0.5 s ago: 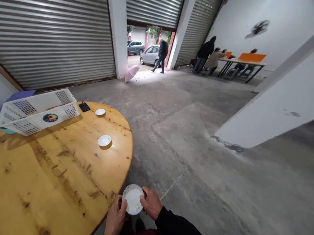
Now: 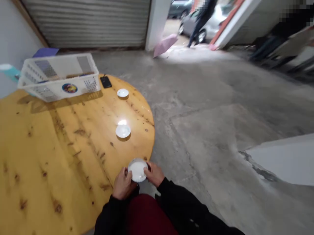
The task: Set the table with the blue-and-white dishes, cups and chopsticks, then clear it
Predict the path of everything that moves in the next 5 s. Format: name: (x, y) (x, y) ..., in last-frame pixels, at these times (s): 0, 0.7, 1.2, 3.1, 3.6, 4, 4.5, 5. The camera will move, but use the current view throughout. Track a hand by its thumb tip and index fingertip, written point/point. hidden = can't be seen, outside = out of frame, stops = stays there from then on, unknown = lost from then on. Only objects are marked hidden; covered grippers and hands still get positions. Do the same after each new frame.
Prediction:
small white dish: (138, 170) (126, 133) (124, 133) (157, 135) (177, 110) (181, 106) (163, 95) (139, 91)
right hand: (145, 169)/(143, 169) (132, 130)/(130, 131) (128, 129)/(125, 128) unknown

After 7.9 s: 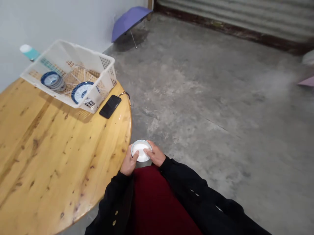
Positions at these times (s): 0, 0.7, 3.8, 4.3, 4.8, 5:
small white dish: (141, 150) (153, 133) (73, 75) (75, 76) stops
left hand: (139, 150)/(137, 145) (151, 127)/(148, 127) unknown
right hand: (145, 150)/(143, 144) (155, 125)/(151, 124) (65, 64)/(65, 65) (83, 54)/(85, 56) (103, 71)/(104, 73) (107, 78)/(108, 80)

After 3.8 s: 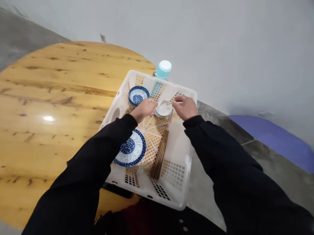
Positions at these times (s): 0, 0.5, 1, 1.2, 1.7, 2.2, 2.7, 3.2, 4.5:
right hand: (174, 105)/(173, 102) (189, 169)/(188, 162) (158, 233)/(159, 218) outside/(146, 225) (144, 231)/(143, 219) (161, 214)/(157, 204) (131, 213)/(130, 208) (137, 206)/(135, 197) (128, 202)/(126, 194)

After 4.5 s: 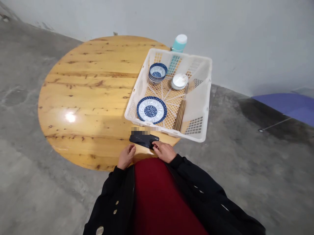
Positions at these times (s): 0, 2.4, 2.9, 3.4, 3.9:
blue-and-white patterned plate: (151, 110) (151, 110) (167, 97) (153, 142) (130, 182)
right hand: (154, 148)/(151, 145) (161, 109)/(159, 109) (180, 96)/(178, 97) unknown

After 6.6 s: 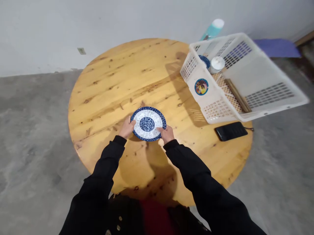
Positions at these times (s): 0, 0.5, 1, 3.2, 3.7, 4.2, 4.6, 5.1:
blue-and-white patterned plate: (148, 123) (144, 111) (140, 111) (181, 155) (181, 154) (179, 155) stops
left hand: (136, 121)/(136, 120) (132, 109)/(133, 107) (131, 106)/(132, 106) (171, 150)/(173, 141) (171, 148)/(172, 140) unknown

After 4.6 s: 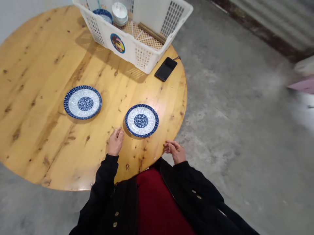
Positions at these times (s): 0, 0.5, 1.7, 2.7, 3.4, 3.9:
blue-and-white patterned plate: (83, 102) (83, 102) (83, 102) (83, 102) (88, 107) (90, 104)
left hand: (122, 131)/(122, 129) (112, 155)/(112, 151) (124, 232)/(121, 215) (46, 215)/(57, 199) (69, 117)/(69, 110) unknown
right hand: (168, 142)/(167, 143) (163, 152)/(162, 151) (162, 201)/(161, 194) (102, 181)/(105, 175) (101, 115)/(103, 110) (100, 112)/(103, 108)

